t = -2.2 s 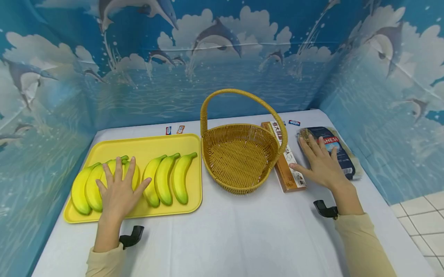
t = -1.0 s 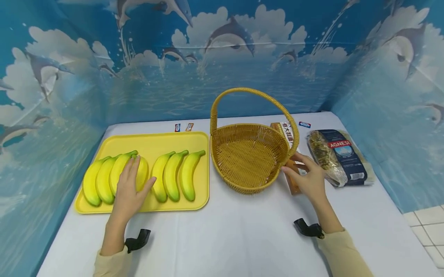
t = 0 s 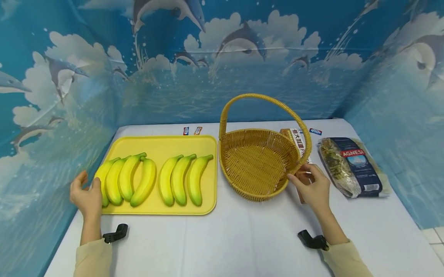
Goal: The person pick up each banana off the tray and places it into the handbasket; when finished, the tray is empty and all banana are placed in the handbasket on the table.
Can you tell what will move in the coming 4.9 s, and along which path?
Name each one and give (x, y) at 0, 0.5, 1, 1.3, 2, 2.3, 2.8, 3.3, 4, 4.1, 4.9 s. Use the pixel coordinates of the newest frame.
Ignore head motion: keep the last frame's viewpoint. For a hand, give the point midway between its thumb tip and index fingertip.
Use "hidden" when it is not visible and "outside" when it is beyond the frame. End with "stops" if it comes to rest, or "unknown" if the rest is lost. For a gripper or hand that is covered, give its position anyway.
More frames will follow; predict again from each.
yellow banana: (101, 177) (101, 176) (100, 177) (92, 171) (205, 144) (244, 141) (253, 140) (248, 144) (241, 147) stops
left hand: (97, 174) (103, 180) (102, 182) (94, 178) (202, 151) (241, 145) (254, 140) (251, 142) (242, 136) (236, 138) (109, 165)

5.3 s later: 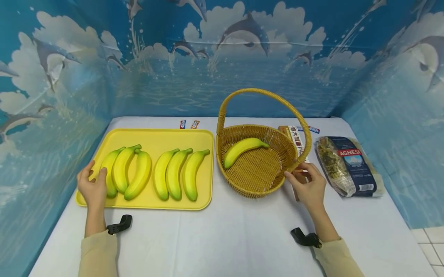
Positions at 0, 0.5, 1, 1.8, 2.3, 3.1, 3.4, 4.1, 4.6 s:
yellow banana: (108, 170) (107, 169) (104, 166) (194, 146) (252, 143) (254, 147) (251, 149) (250, 153) (248, 154)
left hand: (105, 164) (110, 168) (106, 170) (196, 152) (255, 145) (259, 148) (257, 150) (255, 150) (248, 146)

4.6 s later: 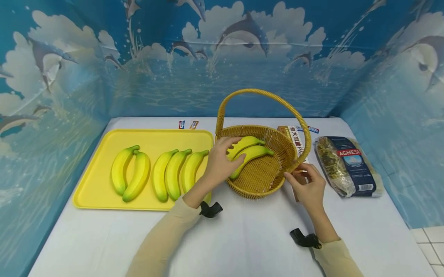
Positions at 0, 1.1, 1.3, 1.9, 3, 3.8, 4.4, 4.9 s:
yellow banana: (118, 170) (118, 170) (118, 170) (120, 158) (258, 152) (261, 160) (263, 162) (261, 165)
left hand: (249, 146) (121, 155) (124, 160) (123, 158) (264, 151) (268, 159) (272, 160) (204, 157)

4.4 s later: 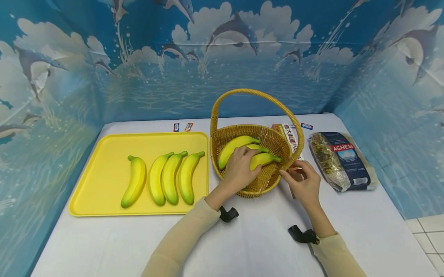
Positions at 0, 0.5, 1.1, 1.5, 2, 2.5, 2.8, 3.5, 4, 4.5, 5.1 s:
yellow banana: (137, 182) (137, 182) (137, 182) (137, 182) (137, 176) (183, 156) (235, 156) (265, 168) (266, 173) (261, 177) (261, 177)
left hand: (267, 159) (199, 159) (130, 169) (140, 175) (142, 176) (188, 160) (238, 162) (268, 172) (269, 172) (228, 164) (153, 165)

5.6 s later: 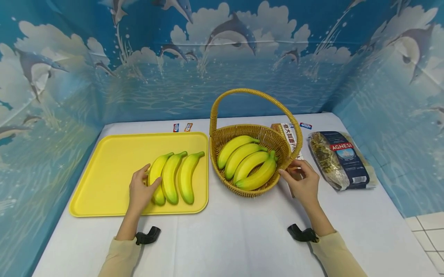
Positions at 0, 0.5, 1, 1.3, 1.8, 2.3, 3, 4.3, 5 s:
yellow banana: (155, 175) (153, 173) (177, 147) (221, 137) (237, 133) (236, 132) (239, 133) stops
yellow banana: (169, 177) (169, 177) (169, 177) (169, 177) (169, 177) (169, 177) (169, 177) (171, 173) (165, 165)
left hand: (162, 171) (159, 171) (182, 149) (224, 139) (241, 134) (240, 136) (234, 138) (176, 165) (173, 161)

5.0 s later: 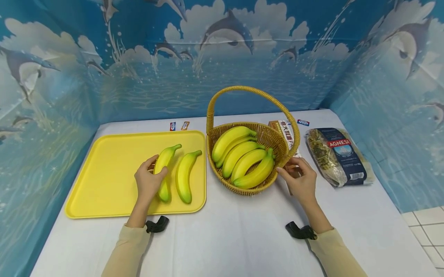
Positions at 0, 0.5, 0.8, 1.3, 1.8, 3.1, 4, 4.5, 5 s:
yellow banana: (162, 165) (208, 145) (234, 138) (239, 142) (239, 143) (232, 149) (232, 149) (232, 149) hidden
yellow banana: (183, 175) (183, 175) (183, 175) (183, 175) (183, 175) (183, 175) (182, 173) (191, 151) (246, 143)
left hand: (170, 161) (215, 144) (243, 138) (248, 141) (247, 141) (176, 156) (189, 168) (198, 152) (250, 144)

